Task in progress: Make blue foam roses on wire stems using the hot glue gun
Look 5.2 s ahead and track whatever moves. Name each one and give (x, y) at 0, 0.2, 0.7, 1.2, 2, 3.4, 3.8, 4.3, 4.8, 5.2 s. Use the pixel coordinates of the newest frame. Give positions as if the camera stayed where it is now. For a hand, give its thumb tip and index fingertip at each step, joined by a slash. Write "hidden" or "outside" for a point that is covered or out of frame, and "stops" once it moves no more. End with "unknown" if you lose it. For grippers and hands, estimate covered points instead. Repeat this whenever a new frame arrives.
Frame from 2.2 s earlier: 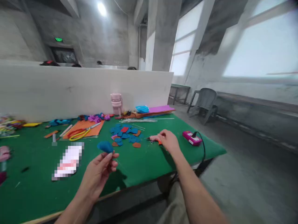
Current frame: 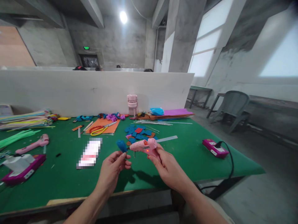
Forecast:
pink hot glue gun: (148, 147) (148, 147) (148, 147) (147, 147) (147, 147) (174, 138) (173, 145) (174, 147) stops
right hand: (151, 156)/(145, 144) (151, 156)/(145, 142) (151, 157)/(146, 141) (151, 157)/(146, 143) (151, 156)/(147, 147) (174, 141)/(173, 142) (174, 145)/(176, 150) (144, 152)/(140, 151) (137, 152)/(132, 152) (134, 155)/(130, 151)

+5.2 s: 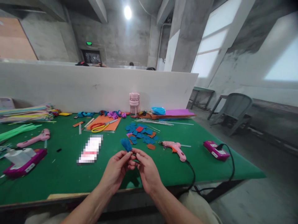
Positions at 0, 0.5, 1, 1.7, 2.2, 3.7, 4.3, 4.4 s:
blue foam rose on wire stem: (127, 146) (129, 146) (133, 145) (131, 146) (130, 146) (132, 144) (131, 157) (134, 157)
left hand: (133, 154)/(131, 155) (134, 155)/(133, 157) (138, 156)/(137, 156) (137, 155)/(136, 157) (136, 154)/(134, 155) (136, 155)/(135, 158) (131, 159)/(136, 157) (132, 160)/(137, 161)
right hand: (136, 153)/(132, 149) (131, 155)/(132, 150) (133, 153)/(133, 152) (135, 151)/(135, 153) (134, 153)/(133, 150) (139, 151)/(138, 147) (145, 149)/(140, 145) (146, 152)/(141, 146)

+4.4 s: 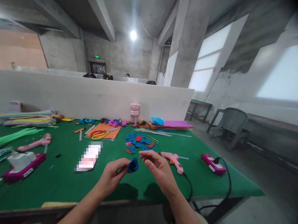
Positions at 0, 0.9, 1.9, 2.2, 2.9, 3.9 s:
blue foam rose on wire stem: (133, 166) (141, 176) (141, 181) (139, 172) (140, 169) (140, 178)
left hand: (131, 168)/(136, 169) (135, 180)/(131, 189) (135, 184)/(134, 193) (134, 177)/(132, 185) (135, 175)/(133, 183) (135, 183)/(133, 191)
right hand: (145, 160)/(140, 154) (143, 166)/(139, 170) (143, 171)/(140, 174) (146, 163)/(143, 164) (147, 163)/(146, 168) (145, 169)/(142, 171)

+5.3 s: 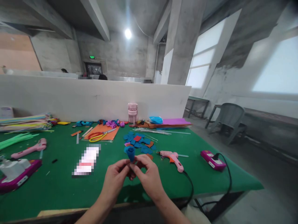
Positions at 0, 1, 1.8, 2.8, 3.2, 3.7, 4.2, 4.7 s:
blue foam rose on wire stem: (130, 153) (131, 165) (130, 166) (130, 169) (127, 175) (127, 176) (128, 176) (141, 153)
left hand: (133, 163)/(135, 165) (125, 166)/(126, 167) (126, 167)/(126, 169) (126, 171)/(127, 170) (124, 167)/(126, 171) (126, 169)/(126, 173) (126, 170)/(126, 175) (120, 158)/(122, 163)
right hand: (132, 165)/(131, 161) (140, 168)/(134, 166) (139, 168)/(133, 165) (140, 169)/(133, 167) (138, 172)/(132, 173) (138, 173)/(131, 173) (138, 173)/(132, 174) (140, 161)/(142, 163)

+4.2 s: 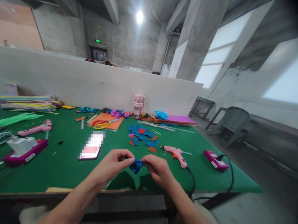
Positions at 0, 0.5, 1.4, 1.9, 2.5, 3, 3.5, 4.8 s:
blue foam rose on wire stem: (136, 166) (149, 145) (140, 151) (137, 154) (138, 155) (138, 156) (138, 156) (140, 157)
left hand: (137, 160)/(135, 165) (129, 147)/(131, 152) (130, 148)/(134, 145) (132, 150)/(135, 152) (132, 154)/(135, 151) (135, 156)/(135, 155) (134, 155)/(134, 157) (128, 150)/(131, 152)
right hand: (145, 164)/(139, 164) (148, 153)/(149, 155) (143, 162)/(141, 165) (141, 165)/(139, 167) (141, 163)/(142, 166) (141, 164)/(142, 167) (141, 165)/(141, 167) (146, 161)/(144, 163)

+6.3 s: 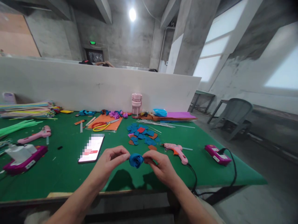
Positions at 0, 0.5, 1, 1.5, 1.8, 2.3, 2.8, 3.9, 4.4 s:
blue foam rose on wire stem: (136, 161) (144, 147) (149, 142) (147, 142) (144, 143) (136, 149) (137, 132) (127, 130) (128, 128)
left hand: (130, 155)/(130, 161) (119, 156)/(121, 158) (130, 149)/(131, 151) (135, 152)/(135, 152) (138, 157)/(137, 149) (143, 164)/(141, 171) (137, 146)/(138, 147) (125, 145)/(126, 148) (124, 144)/(126, 148)
right hand: (147, 160)/(141, 160) (144, 154)/(141, 157) (146, 151)/(147, 152) (146, 152)/(146, 153) (142, 154)/(142, 153) (138, 157)/(135, 158) (152, 148)/(148, 153) (152, 131)/(152, 129) (150, 129)/(150, 127)

